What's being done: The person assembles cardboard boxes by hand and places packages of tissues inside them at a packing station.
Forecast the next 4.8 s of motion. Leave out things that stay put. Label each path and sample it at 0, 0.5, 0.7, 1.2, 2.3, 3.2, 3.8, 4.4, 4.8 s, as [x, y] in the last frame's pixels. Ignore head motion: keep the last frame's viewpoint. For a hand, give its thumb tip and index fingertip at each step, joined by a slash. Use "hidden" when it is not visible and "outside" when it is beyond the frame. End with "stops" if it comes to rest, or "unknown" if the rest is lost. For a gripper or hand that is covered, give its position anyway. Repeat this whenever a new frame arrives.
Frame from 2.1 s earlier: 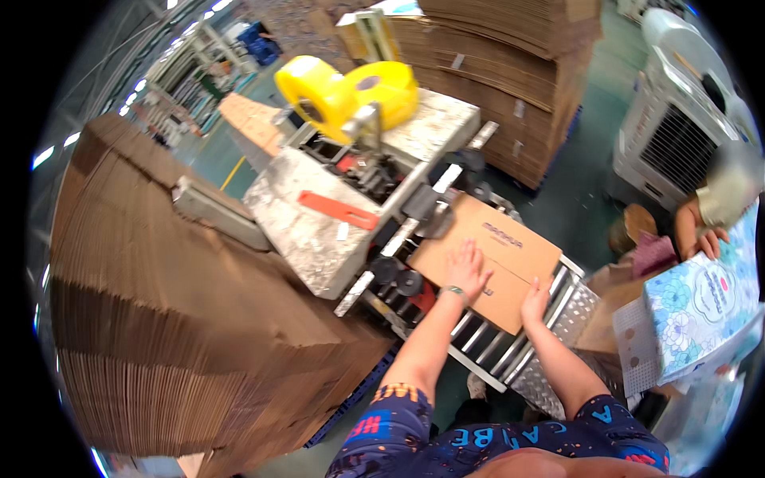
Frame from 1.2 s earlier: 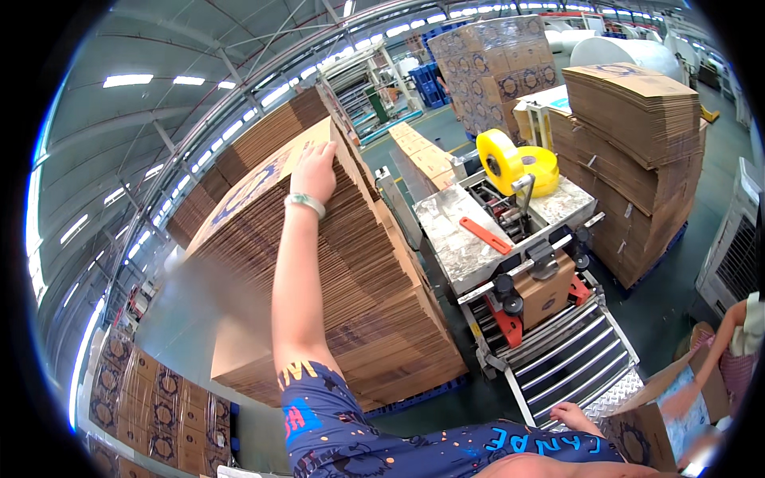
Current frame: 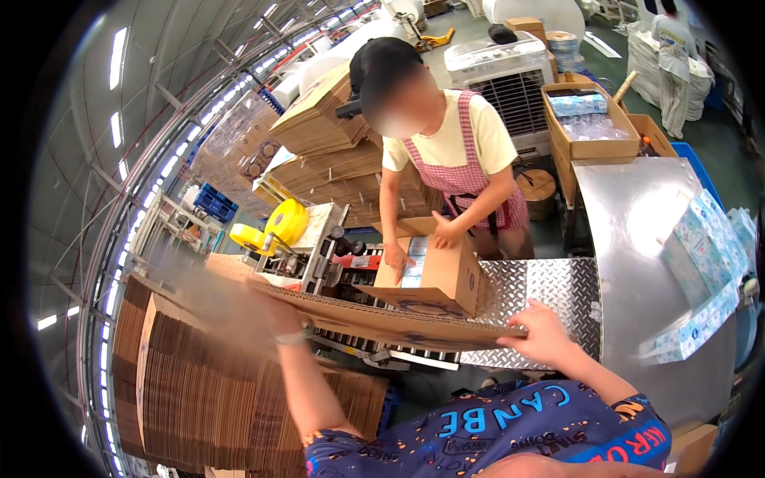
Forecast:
folding cardboard box: [388, 320] [463, 333] [464, 335] [489, 344] [544, 319] [511, 325] [544, 314] [542, 308] [573, 309]
blue floral tissue pack: [693, 329] [693, 329] [693, 329] [693, 329] [693, 329] [693, 329] [693, 329] [693, 329] [671, 324]
left hand: [254, 281]/[268, 278] [436, 311]/[390, 304] [435, 325]/[395, 323] [441, 344]/[405, 319] [507, 363]/[513, 322] [479, 317]/[480, 291] [472, 311]/[480, 321] [462, 322]/[453, 321] [580, 300]/[591, 291]
right hand: [504, 344]/[512, 325] [526, 341]/[530, 346] [527, 341]/[534, 339] [524, 374]/[529, 362] [559, 335]/[569, 293] [557, 266]/[557, 260] [488, 325]/[500, 318] [606, 316]/[614, 303] [657, 338]/[691, 313]

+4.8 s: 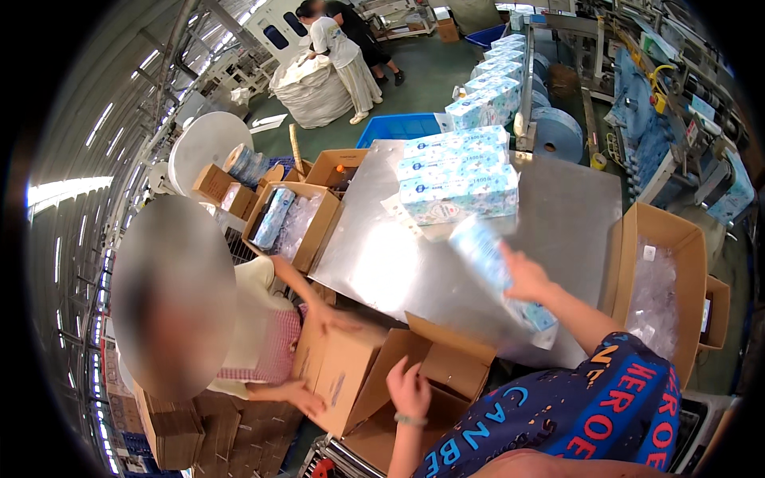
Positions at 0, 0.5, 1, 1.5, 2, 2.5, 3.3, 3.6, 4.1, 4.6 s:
blue floral tissue pack: [502, 275] [491, 288] [417, 354] [482, 384] stops
blue floral tissue pack: [460, 200] [453, 205] [509, 245] [408, 419] [462, 382] [457, 374] [457, 374] [457, 374] [457, 374] hidden
blue floral tissue pack: hidden hidden [471, 132] [471, 132] [471, 132] [477, 157] [488, 279] [497, 301] [411, 384] [447, 389]
blue floral tissue pack: hidden hidden hidden hidden [464, 107] [464, 107] [464, 155] [466, 197] [505, 278] outside
left hand: [423, 376]/[420, 364] [466, 308]/[474, 273] [429, 414]/[387, 400] [469, 406]/[462, 397] [471, 418]/[459, 404] [470, 384]/[463, 374] [479, 315]/[464, 279] [473, 323]/[482, 294] [440, 425]/[411, 408] [491, 413]/[470, 392]
right hand: [507, 295]/[505, 243] [496, 223]/[490, 186] [514, 256]/[494, 222] [435, 410]/[383, 412] [465, 392]/[464, 385] [479, 173]/[473, 152] [469, 190]/[463, 150] [494, 222]/[475, 182] [512, 269]/[479, 242] [434, 426]/[409, 456]

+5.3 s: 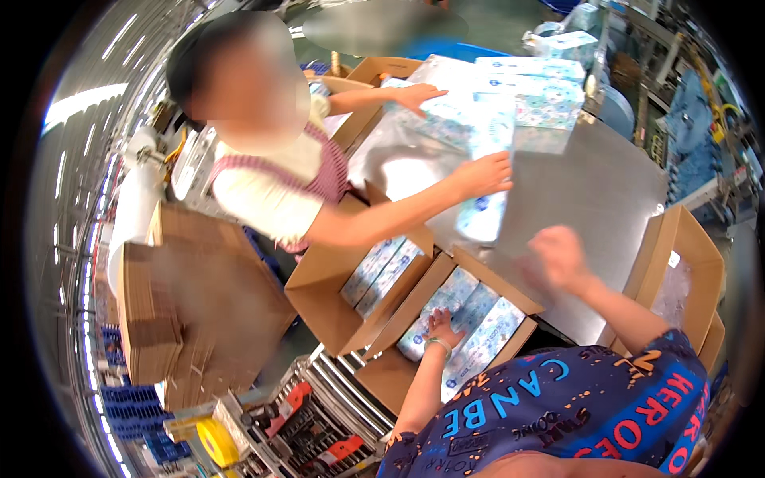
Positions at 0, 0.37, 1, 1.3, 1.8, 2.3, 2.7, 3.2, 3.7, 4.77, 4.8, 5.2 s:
small clear plastic packet: hidden hidden [665, 272] [507, 304] hidden hidden hidden hidden hidden hidden hidden hidden
blue floral tissue pack: [538, 108] [538, 108] [538, 108] [538, 108] [528, 113] [510, 134] [556, 209] [524, 255] [472, 354] [469, 361] stops
blue floral tissue pack: [532, 84] [532, 84] [532, 84] [532, 84] [532, 84] [532, 84] [534, 92] [534, 129] [542, 235] [416, 313] [419, 315] [343, 405]
left hand: [466, 333]/[443, 309] [453, 326]/[442, 312] [455, 330]/[453, 320] [506, 316]/[502, 291] [458, 332]/[453, 321] [499, 240]/[503, 222] [518, 252]/[524, 212] [487, 291]/[486, 257] [454, 358]/[434, 337] [423, 353]/[397, 346] [420, 354]/[398, 347] [417, 400]/[408, 401]
right hand: [546, 251]/[540, 247] [647, 312]/[659, 316] [674, 271]/[674, 270] [511, 291]/[507, 290] [544, 124]/[549, 97] [521, 163]/[503, 125] [542, 114]/[542, 87] [585, 175]/[586, 139] [548, 223]/[537, 174] [444, 316]/[435, 294] [445, 318]/[439, 298] [487, 301]/[489, 290]

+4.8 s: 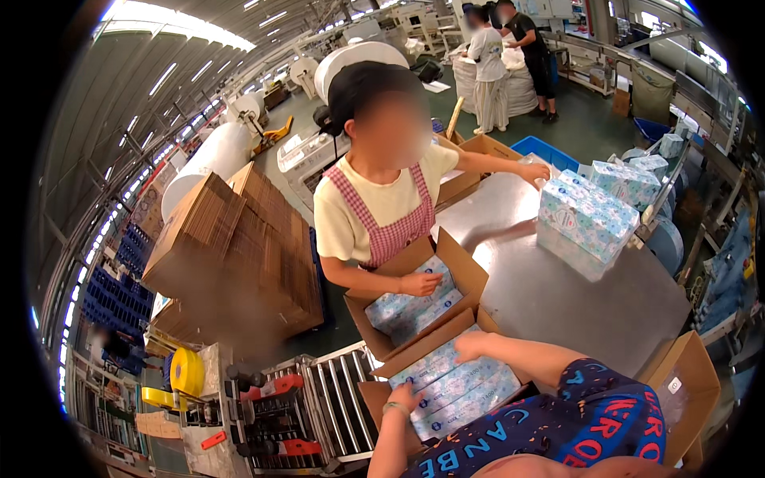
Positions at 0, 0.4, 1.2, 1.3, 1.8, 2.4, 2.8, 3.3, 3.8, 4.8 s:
folding cardboard box: [442, 382] [444, 390] [338, 418] [341, 423] [341, 430] [293, 407] [275, 408] [248, 429] [248, 429] hidden
blue floral tissue pack: [436, 363] [331, 406] [331, 406] [331, 406] hidden hidden hidden hidden hidden hidden
left hand: [423, 392]/[406, 381] [400, 430]/[390, 429] [343, 443]/[321, 417] [348, 432]/[323, 405] [363, 438]/[342, 428] [307, 409]/[292, 401] [284, 422]/[270, 411] unknown
right hand: [460, 368]/[461, 353] [500, 367]/[504, 360] [359, 437]/[362, 420] [372, 437]/[360, 416] [382, 427]/[385, 394] [330, 390]/[339, 375] [306, 392]/[307, 377] [392, 424]/[395, 425] [395, 409]/[394, 410] [452, 414]/[460, 405]

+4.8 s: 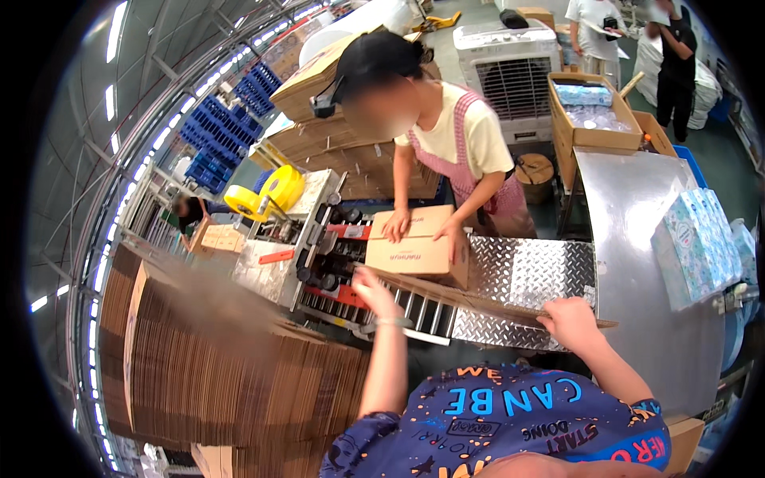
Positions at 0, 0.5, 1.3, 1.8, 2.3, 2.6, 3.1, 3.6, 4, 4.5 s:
folding cardboard box: [472, 301] [453, 305] [544, 306] [547, 307] [482, 303] [521, 298] [551, 294] [568, 283] stops
blue floral tissue pack: [679, 257] [679, 257] [679, 257] [679, 257] [679, 257] [679, 257] [679, 257] [688, 245] [680, 262] [653, 271]
left hand: [363, 267]/[365, 270] [433, 305]/[389, 287] [511, 335]/[519, 302] [529, 326]/[528, 307] [395, 281]/[414, 288] [446, 297]/[452, 306] [483, 292]/[483, 289] [478, 286]/[481, 268] [535, 283]/[541, 278] [632, 279]/[653, 256]
right hand: [541, 324]/[552, 321] [552, 315]/[552, 298] [556, 317]/[544, 296] [557, 309]/[549, 291] [544, 312]/[550, 315] [505, 311]/[502, 298] [612, 295]/[616, 269] [680, 259]/[697, 246] [667, 305]/[688, 278] [679, 256]/[695, 237]

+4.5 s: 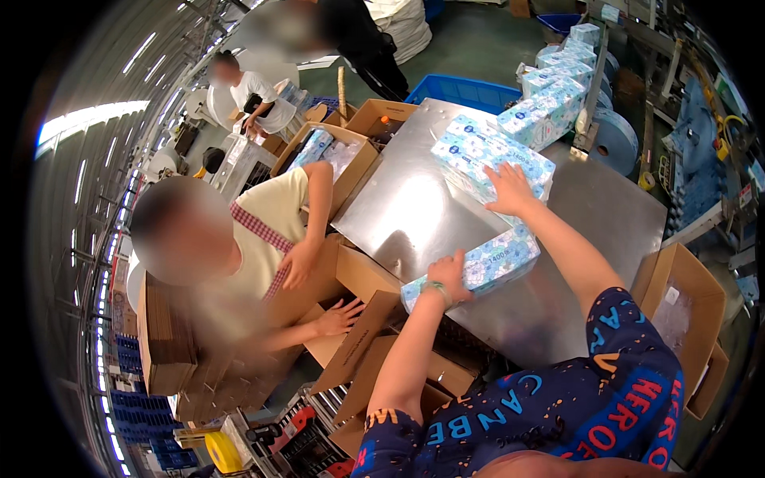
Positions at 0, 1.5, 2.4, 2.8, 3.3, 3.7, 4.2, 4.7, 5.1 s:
blue floral tissue pack: [472, 269] [472, 390] [470, 373] [470, 373] [470, 373] hidden hidden hidden hidden
blue floral tissue pack: [488, 171] [440, 377] [453, 362] [453, 362] hidden hidden hidden hidden hidden
blue floral tissue pack: [504, 146] [504, 146] [503, 266] [522, 289] [422, 373] [465, 389] [468, 384] stops
blue floral tissue pack: [541, 115] [541, 115] [541, 115] [544, 199] [536, 272] [347, 443] [419, 378] [435, 348] [439, 342]
left hand: [466, 289]/[463, 249] [472, 413]/[469, 405] [487, 293]/[482, 257] [493, 294]/[507, 272] [425, 409]/[401, 378] [466, 397]/[458, 372] [469, 395]/[462, 374] [455, 373]/[440, 347] [454, 356]/[446, 341]
right hand: [489, 206]/[486, 173] [452, 383]/[418, 385] [554, 270]/[541, 225] [562, 227]/[546, 178] [538, 271]/[515, 233] [430, 410]/[388, 405] [420, 366]/[401, 376] [637, 284]/[644, 269] [635, 350]/[645, 352]

